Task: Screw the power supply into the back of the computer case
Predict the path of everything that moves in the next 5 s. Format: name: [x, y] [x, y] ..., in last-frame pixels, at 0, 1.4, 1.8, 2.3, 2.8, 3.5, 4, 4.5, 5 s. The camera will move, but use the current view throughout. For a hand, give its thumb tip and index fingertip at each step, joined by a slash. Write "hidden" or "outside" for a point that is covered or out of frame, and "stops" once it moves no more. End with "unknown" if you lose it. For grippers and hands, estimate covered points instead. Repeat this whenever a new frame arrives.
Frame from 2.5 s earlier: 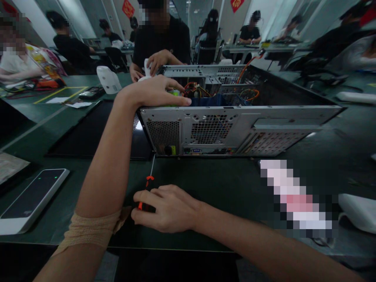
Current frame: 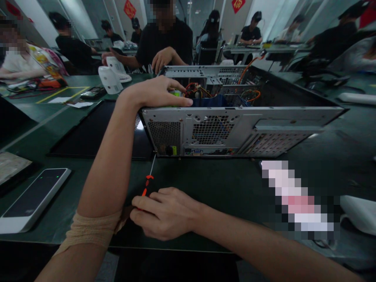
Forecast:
right hand: [136, 219]/[135, 213] [134, 217]/[137, 212] [138, 214]/[139, 216] [131, 221]/[127, 221] [134, 220]/[136, 218] [141, 209]/[142, 214] [138, 216]/[138, 215] [135, 220]/[128, 214] [143, 210]/[134, 212]

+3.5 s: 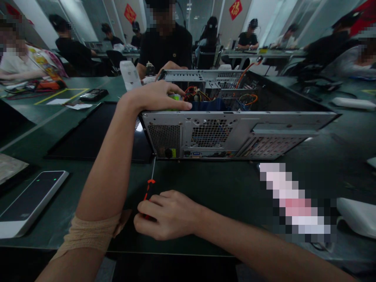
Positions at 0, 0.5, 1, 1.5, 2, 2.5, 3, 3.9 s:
right hand: [140, 213]/[141, 218] [137, 220]/[137, 218] [134, 223]/[127, 218] [142, 213]/[133, 215] [141, 222]/[133, 215] [143, 221]/[140, 215] [136, 227]/[137, 213] [135, 222]/[124, 211]

